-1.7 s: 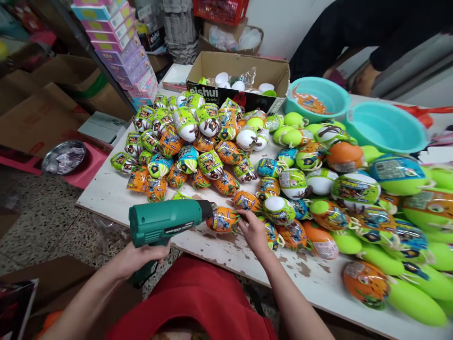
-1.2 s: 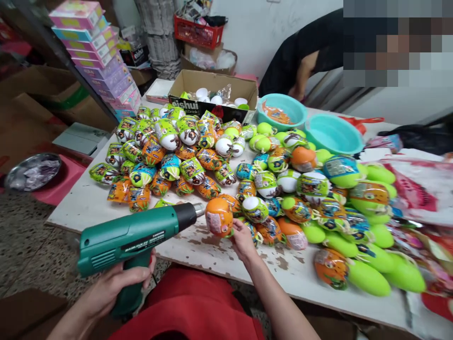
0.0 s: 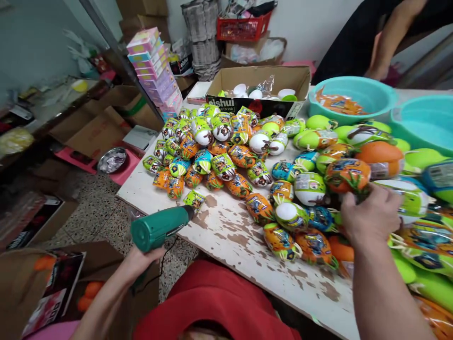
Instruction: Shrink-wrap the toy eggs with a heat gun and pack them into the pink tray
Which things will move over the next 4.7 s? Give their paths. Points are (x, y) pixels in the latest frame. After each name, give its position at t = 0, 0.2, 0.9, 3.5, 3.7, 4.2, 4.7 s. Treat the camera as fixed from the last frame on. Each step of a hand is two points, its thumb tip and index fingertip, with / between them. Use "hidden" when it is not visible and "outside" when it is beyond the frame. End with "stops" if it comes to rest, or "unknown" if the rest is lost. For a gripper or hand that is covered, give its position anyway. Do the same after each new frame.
green heat gun: (160, 230) (150, 211) (151, 211) (193, 172) (182, 182) (181, 194) (180, 197)
orange toy egg with printed sleeve: (347, 176) (327, 174) stops
white toy egg with green sleeve: (193, 200) (193, 200) (199, 210) (299, 194) stops
white toy egg with green sleeve: (292, 216) (277, 219) (268, 224) stops
white toy egg with green sleeve: (223, 167) (223, 167) (223, 167) (223, 167) (223, 167) (232, 174) (234, 177)
left hand: (163, 247)/(156, 254) (154, 230)/(147, 236) (148, 225)/(151, 224) (199, 188)/(195, 193) (188, 198)/(185, 203) (185, 206)/(185, 203) (180, 211)/(181, 209)
right hand: (342, 192)/(364, 183) (264, 212)/(270, 202) (211, 213)/(210, 207) (253, 179)/(252, 171) (232, 177)/(230, 168) (238, 183)/(240, 182) (239, 186)/(242, 184)

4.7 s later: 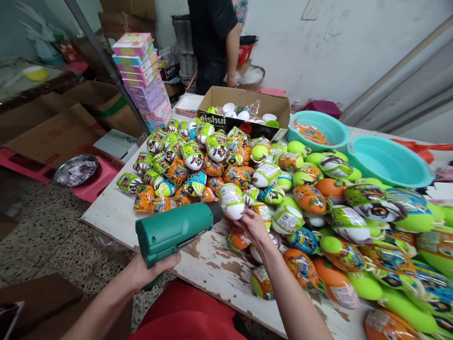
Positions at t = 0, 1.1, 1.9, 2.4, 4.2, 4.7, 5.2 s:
green heat gun: (176, 233) (249, 253) (207, 188) (203, 195) (253, 219) (259, 163) (258, 167)
white toy egg with green sleeve: (231, 201) (296, 226) (323, 223) stops
orange toy egg with printed sleeve: (238, 177) (238, 177) (238, 177) (241, 183) (408, 248) (427, 243) (423, 243)
left hand: (177, 253)/(177, 248) (265, 294)/(259, 299) (213, 207)/(209, 209) (211, 212)/(206, 218) (255, 234)/(246, 240) (264, 187)/(260, 184) unknown
right hand: (238, 214)/(240, 209) (320, 245)/(326, 237) (278, 205)/(280, 193) (258, 184)/(253, 179) (409, 266)/(416, 265) (409, 250)/outside (264, 191)/(261, 182)

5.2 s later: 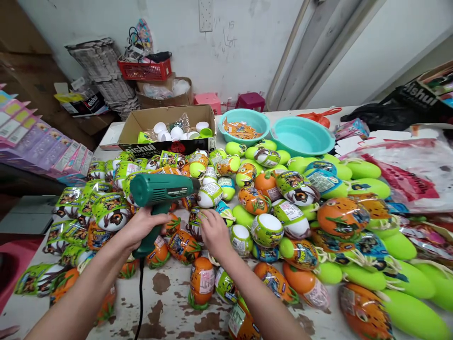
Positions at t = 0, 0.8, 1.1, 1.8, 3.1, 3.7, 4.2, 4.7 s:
green heat gun: (173, 209) (173, 218) (142, 255) (144, 294) (159, 234) (135, 244) hidden hidden
white toy egg with green sleeve: (197, 222) (228, 201) (225, 206) (230, 245) (265, 163) stops
white toy egg with green sleeve: hidden hidden hidden (197, 221) (197, 221) (196, 221) (208, 217) (218, 222)
right hand: (202, 222)/(196, 213) (240, 205)/(237, 197) (239, 215)/(243, 209) (243, 251)/(244, 240) (246, 202)/(243, 194) (201, 230)/(203, 225) (221, 227)/(225, 223) (223, 239)/(224, 231)

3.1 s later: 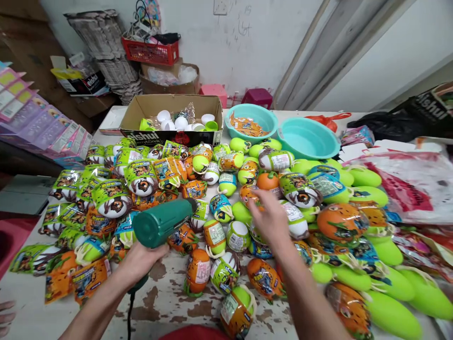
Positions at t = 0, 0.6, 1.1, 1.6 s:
green heat gun: (161, 224) (137, 231) hidden hidden
white toy egg with green sleeve: (200, 213) (197, 213) (212, 211) (223, 217)
left hand: (168, 246)/(161, 249) (151, 252)/(147, 257) unknown
right hand: (252, 199)/(250, 191) (202, 223)/(204, 217) (223, 221)/(227, 218) (226, 234)/(227, 226)

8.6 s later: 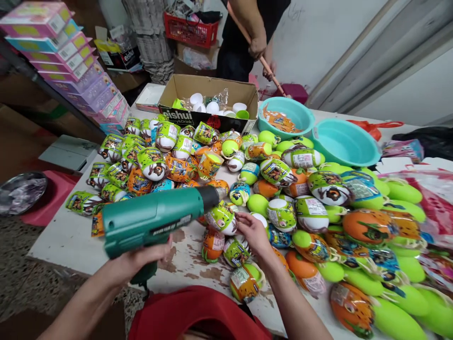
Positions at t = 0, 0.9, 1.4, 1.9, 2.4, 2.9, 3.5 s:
green heat gun: (156, 221) (152, 241) (151, 250) (146, 280) (137, 279) (160, 254) (180, 205)
white toy egg with green sleeve: (222, 218) (253, 182) stops
orange toy egg with printed sleeve: (205, 210) (205, 210) (205, 212) (215, 210) (216, 226) (240, 226) (323, 185)
right hand: (235, 222)/(237, 215) (259, 201)/(262, 191) (218, 212)/(215, 207) (222, 226)/(225, 225) (229, 233)/(229, 225) (257, 233)/(255, 225) (333, 202)/(342, 197)

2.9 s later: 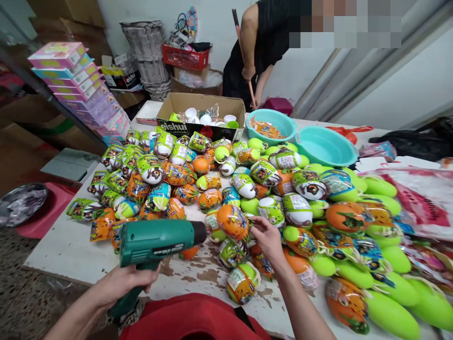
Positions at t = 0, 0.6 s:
green heat gun: (157, 244) (176, 201)
orange toy egg with printed sleeve: (232, 221) (300, 178)
left hand: (161, 269)/(161, 268) (182, 220)/(177, 226)
right hand: (247, 227)/(246, 220) (310, 193)/(318, 189)

